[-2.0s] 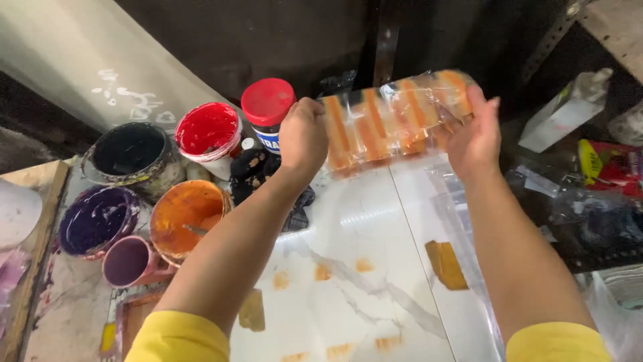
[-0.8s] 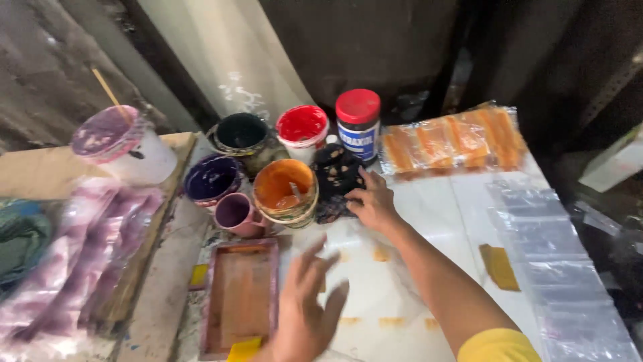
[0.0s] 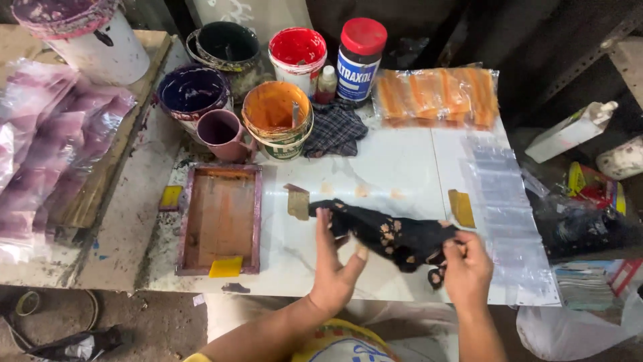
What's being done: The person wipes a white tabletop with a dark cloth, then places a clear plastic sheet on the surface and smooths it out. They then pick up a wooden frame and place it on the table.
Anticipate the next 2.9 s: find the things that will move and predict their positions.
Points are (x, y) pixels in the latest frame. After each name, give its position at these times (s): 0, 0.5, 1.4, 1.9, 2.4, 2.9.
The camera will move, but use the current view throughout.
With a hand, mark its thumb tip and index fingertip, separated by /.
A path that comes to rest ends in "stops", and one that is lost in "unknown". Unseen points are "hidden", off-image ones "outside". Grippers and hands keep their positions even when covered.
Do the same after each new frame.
black floral cloth: (394, 237) (375, 234) (366, 224) (365, 236) (354, 207) (345, 233)
left hand: (362, 249)/(318, 210) (358, 273)/(345, 232) (347, 307)/(334, 256) (340, 300)/(331, 263) (341, 308)/(339, 259) (331, 294)/(323, 270)
right hand: (450, 243)/(453, 237) (387, 232)/(403, 214) (354, 213)/(371, 188) (353, 237)/(368, 207) (328, 193)/(347, 165) (326, 241)/(325, 211)

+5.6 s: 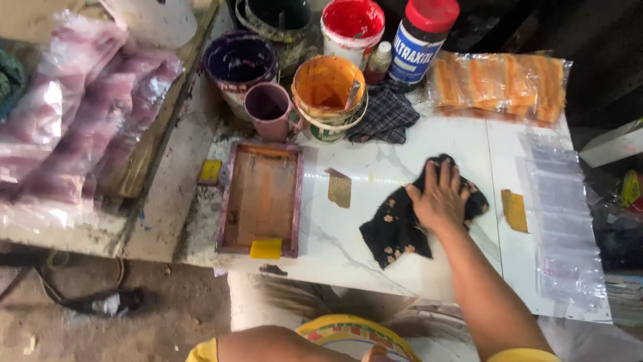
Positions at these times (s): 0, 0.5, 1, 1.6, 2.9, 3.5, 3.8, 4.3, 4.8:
black floral cloth: (417, 213) (421, 236) (410, 242) (403, 200) (418, 232) (410, 237) (409, 212) (390, 208) (396, 248)
right hand: (409, 187)/(432, 166) (404, 216)/(423, 192) (406, 244)/(422, 213) (405, 204)/(411, 181) (424, 236)/(436, 213) (416, 238)/(417, 215) (393, 215)/(403, 188) (387, 216)/(380, 191) (394, 263)/(396, 248)

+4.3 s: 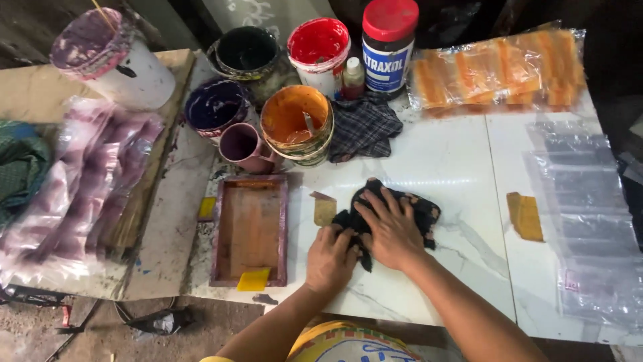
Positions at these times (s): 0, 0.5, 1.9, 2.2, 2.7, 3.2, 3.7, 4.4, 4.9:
black floral cloth: (382, 221) (392, 263) (388, 236) (388, 236) (388, 236) (388, 236) (388, 236) (412, 244) (364, 231)
left hand: (356, 246)/(353, 231) (362, 279)/(367, 248) (412, 161)/(409, 157) (429, 105)/(437, 88) (437, 84)/(442, 86) (433, 93)/(436, 97) (446, 84)/(451, 73) (339, 277)/(335, 252) (335, 276)/(315, 242)
right hand: (365, 234)/(357, 209) (378, 283)/(381, 266) (516, 145)/(514, 146) (547, 92)/(542, 75) (546, 67)/(527, 54) (542, 78)/(524, 72) (525, 89)/(515, 92) (419, 232)/(427, 212) (339, 218)/(335, 193)

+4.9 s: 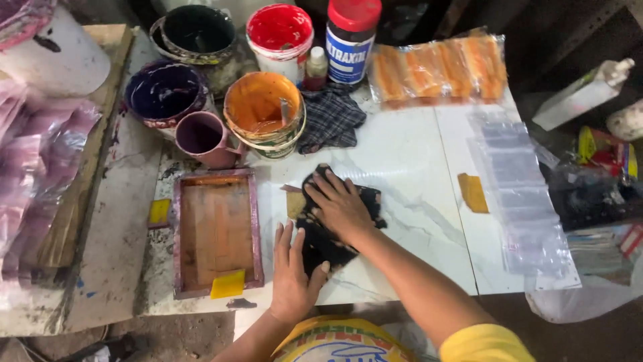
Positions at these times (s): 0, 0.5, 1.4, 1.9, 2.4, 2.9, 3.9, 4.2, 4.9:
black floral cloth: (337, 219) (334, 210) (342, 203) (342, 207) (386, 270) (370, 260) (377, 191) (328, 108) (328, 111)
left hand: (324, 263)/(302, 231) (325, 267)/(300, 230) (340, 266)/(316, 228) (338, 267)/(312, 227) (352, 283)/(333, 238) (362, 224)/(376, 224) (360, 275)/(346, 223) (350, 257)/(329, 217) (359, 253)/(341, 218)
right hand: (316, 207)/(310, 182) (319, 198)/(317, 171) (320, 189)/(320, 162) (357, 199)/(323, 177) (418, 244)/(417, 242) (365, 315)/(362, 234) (385, 170)/(382, 162) (360, 127)/(360, 109) (522, 200)/(541, 201)

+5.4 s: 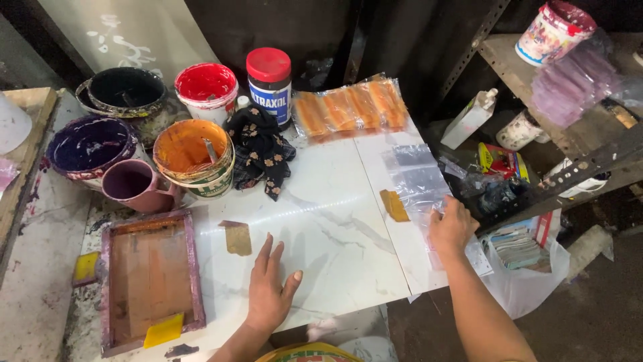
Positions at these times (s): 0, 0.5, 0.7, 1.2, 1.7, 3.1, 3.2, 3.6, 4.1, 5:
clear plastic sheet: (426, 199) (424, 200) (417, 200) (348, 233) (324, 256) (316, 247) (316, 246) (318, 253) (305, 265) (346, 249)
left hand: (299, 273)/(281, 244) (298, 273)/(287, 250) (303, 276)/(297, 254) (317, 247)/(308, 244) (283, 274)/(284, 274) (250, 265)/(256, 274) (249, 265)/(255, 273) (256, 264)/(232, 253) (353, 297)/(341, 270) (248, 250)/(256, 252)
right hand: (436, 212)/(445, 200) (437, 209)/(451, 195) (424, 216)/(427, 201) (358, 261)/(358, 242) (365, 256)/(374, 233) (391, 230)/(387, 238) (390, 231)/(387, 237) (382, 244)/(385, 244) (353, 271)/(357, 268) (410, 237)/(412, 236)

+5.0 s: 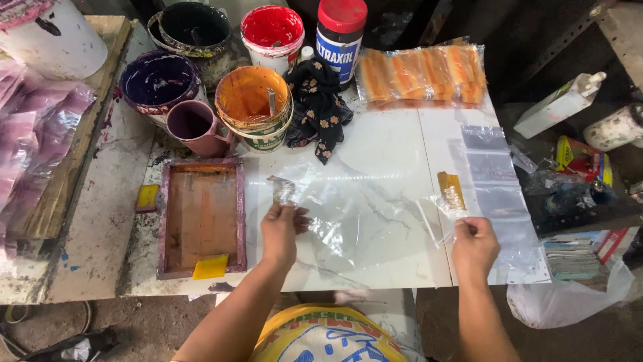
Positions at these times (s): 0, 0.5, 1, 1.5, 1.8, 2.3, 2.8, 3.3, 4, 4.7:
clear plastic sheet: (392, 223) (399, 229) (394, 232) (394, 232) (394, 232) (394, 232) (394, 232) (394, 232) (394, 232) (378, 231)
clear plastic sheet: (316, 213) (315, 207) (327, 220) (319, 219) (298, 215) (349, 224) (358, 227) (501, 124) (503, 198) (494, 201)
left hand: (292, 205)/(299, 209) (345, 229)/(344, 233) (293, 198)/(298, 204) (287, 200)/(291, 203) (258, 192)/(260, 194) (341, 236)/(339, 238) (339, 211)/(343, 214) (349, 232)/(340, 213) (347, 231)/(339, 214) (328, 227)/(317, 214)
right hand: (460, 223)/(463, 223) (402, 236)/(411, 217) (390, 233)/(399, 215) (354, 241)/(358, 215) (334, 254)/(337, 222) (369, 232)/(373, 198) (373, 224)/(372, 205) (516, 158)/(519, 131) (512, 192)/(513, 180) (428, 232)/(435, 220)

